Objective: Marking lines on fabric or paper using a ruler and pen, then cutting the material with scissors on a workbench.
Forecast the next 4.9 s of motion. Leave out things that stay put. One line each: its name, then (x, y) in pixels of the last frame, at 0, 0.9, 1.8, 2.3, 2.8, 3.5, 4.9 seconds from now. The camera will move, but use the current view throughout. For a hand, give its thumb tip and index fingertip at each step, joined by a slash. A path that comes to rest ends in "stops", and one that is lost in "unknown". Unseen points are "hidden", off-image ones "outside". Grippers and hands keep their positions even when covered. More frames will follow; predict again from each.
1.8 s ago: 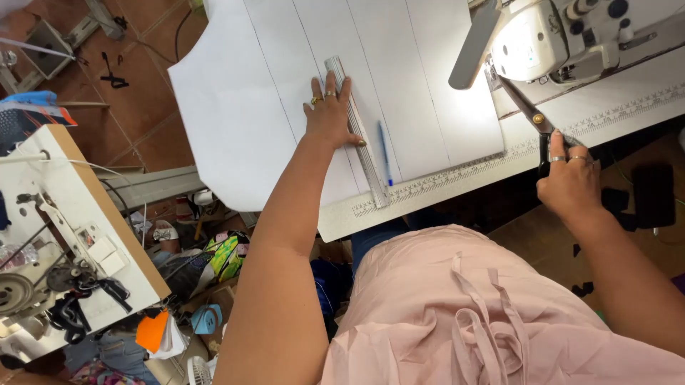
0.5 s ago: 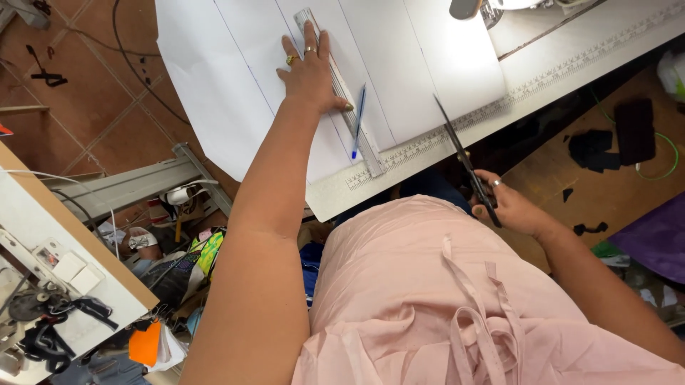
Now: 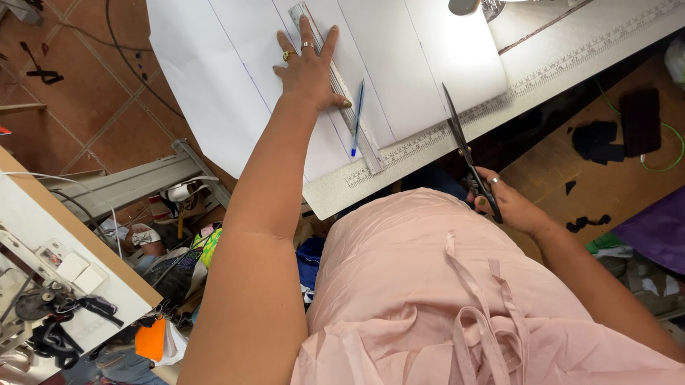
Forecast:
black tailor scissors: (467, 152) (465, 152) (458, 137) (457, 128) (451, 117) (443, 95) (424, 42)
right hand: (475, 197)/(471, 169) (472, 192)/(469, 163) (457, 171)/(464, 151) (456, 163)/(463, 151) (449, 149)/(456, 140) (443, 125)/(448, 116) (421, 77)/(432, 68)

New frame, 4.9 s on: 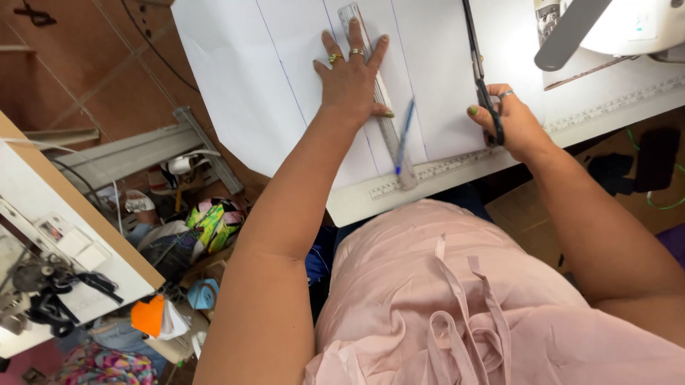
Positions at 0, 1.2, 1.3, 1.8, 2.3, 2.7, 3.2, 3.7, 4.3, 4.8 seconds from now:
black tailor scissors: (478, 70) (469, 76) (464, 80) (464, 85) (470, 75) (472, 59) (471, 25) outside outside outside
large white lined paper sheet: (360, 64) (360, 64) (360, 64) (356, 38) (367, 15) outside stops
left hand: (389, 114)/(382, 35) (395, 26)/outside outside outside outside outside outside outside outside outside
right hand: (470, 108)/(480, 96) (461, 125)/(479, 100) (456, 130)/(477, 104) (458, 133)/(475, 107) (465, 134)/(479, 104) (468, 117)/(481, 94) (463, 81)/(475, 62) (462, 38)/(480, 62) (455, 12)/(478, 38) outside/(470, 9)

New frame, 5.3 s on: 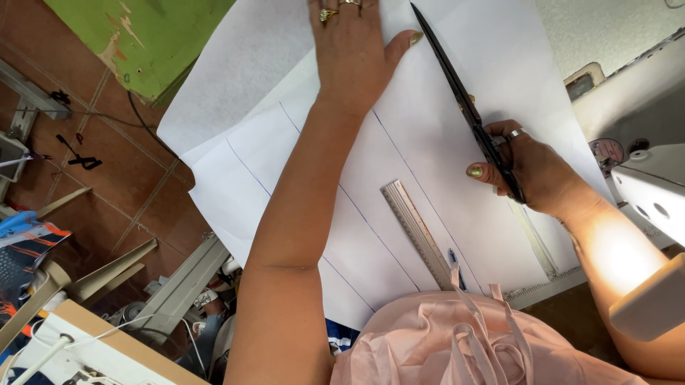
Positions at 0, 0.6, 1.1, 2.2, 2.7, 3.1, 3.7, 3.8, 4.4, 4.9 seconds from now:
black tailor scissors: (467, 104) (460, 83) (444, 52) outside (465, 127) (446, 131) stops
large white lined paper sheet: (382, 156) (378, 151) (353, 162) stops
white paper strip: hidden hidden hidden (520, 111) (520, 111) (533, 89) (567, 50) (588, 26) (555, 79) (555, 79)
left hand: (420, 28)/outside (426, 39)/outside (427, 45)/outside (429, 46)/outside (418, 18)/outside (400, 4)/outside (403, 5)/outside (404, 7)/outside (404, 8)/outside (415, 10)/outside
right hand: (471, 169)/(484, 141) (464, 152)/(481, 152) (450, 122)/(470, 98) outside (452, 201)/(490, 145) (525, 184)/(530, 160) (532, 56)/(567, 4) (557, 7)/outside (441, 184)/(442, 164) (451, 201)/(461, 168)

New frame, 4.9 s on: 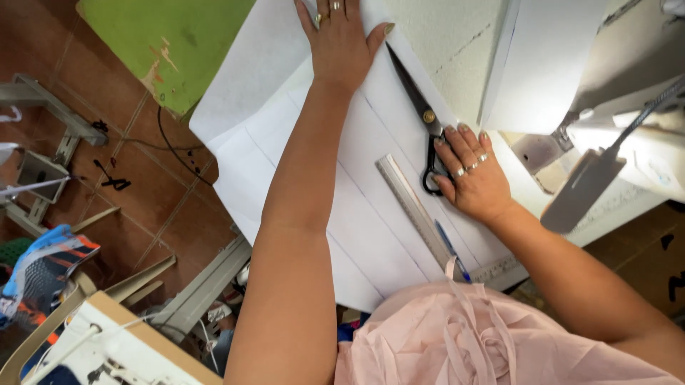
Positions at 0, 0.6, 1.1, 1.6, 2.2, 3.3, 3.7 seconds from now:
black tailor scissors: (428, 117) (428, 117) (428, 117) (428, 117) (428, 117) (547, 290) (530, 310)
metal ruler: (420, 217) (428, 232) (435, 240) (420, 247) (400, 248) (405, 264) (405, 264)
blue ballpoint pen: (453, 251) (453, 251) (454, 253) (451, 251) (415, 253) stops
left hand: (389, 20)/outside (426, 220)/(389, 174) (463, 237)/(406, 190) (449, 243)/(402, 196) (428, 237)/(404, 199) (435, 245)/(404, 199) (436, 244)/(406, 200)
right hand: (433, 175)/(438, 144) (436, 187)/(440, 153) (435, 188)/(439, 155) (436, 189)/(441, 157) (435, 186)/(439, 156) (582, 366)/(562, 299) (559, 373)/(548, 323)

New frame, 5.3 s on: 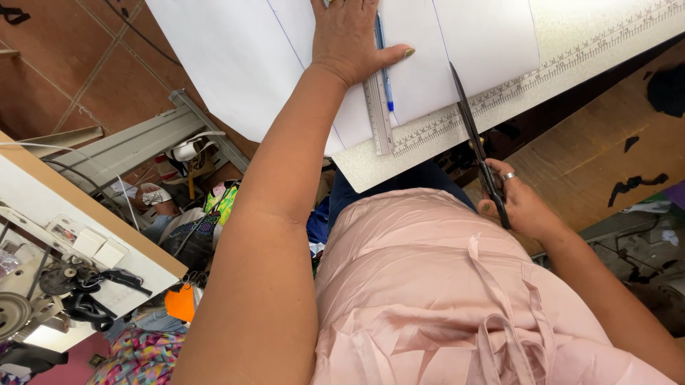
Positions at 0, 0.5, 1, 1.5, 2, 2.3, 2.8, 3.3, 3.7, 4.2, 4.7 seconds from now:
black tailor scissors: (476, 141) (476, 142) (471, 129) (467, 119) (464, 108) (457, 83) (453, 56) (447, 37) (439, 16) stops
right hand: (479, 201)/(485, 161) (479, 199)/(486, 167) (470, 185)/(478, 155) (466, 175)/(475, 151) (461, 160)/(472, 138) (452, 139)/(470, 113) (448, 115)/(466, 93) (440, 97)/(461, 74) (434, 80)/(455, 59) (426, 86)/(452, 62) (436, 89)/(453, 64)

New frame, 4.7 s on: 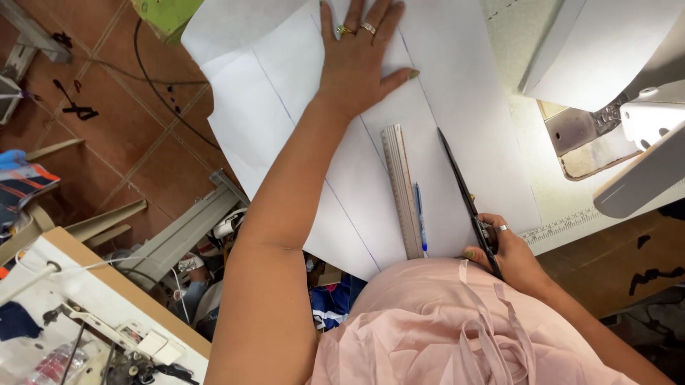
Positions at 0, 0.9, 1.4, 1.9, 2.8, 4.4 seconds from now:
black tailor scissors: (468, 198) (464, 185) (463, 183) (455, 160) (442, 126) (424, 74)
left hand: (417, 70)/(400, 4) (403, 84)/outside (403, 83)/(385, 2) unknown
right hand: (467, 249)/(479, 220) (466, 240)/(474, 209) (465, 234)/(471, 208) (455, 215)/(468, 187) (439, 180)/(457, 155) (427, 136)/(446, 134)

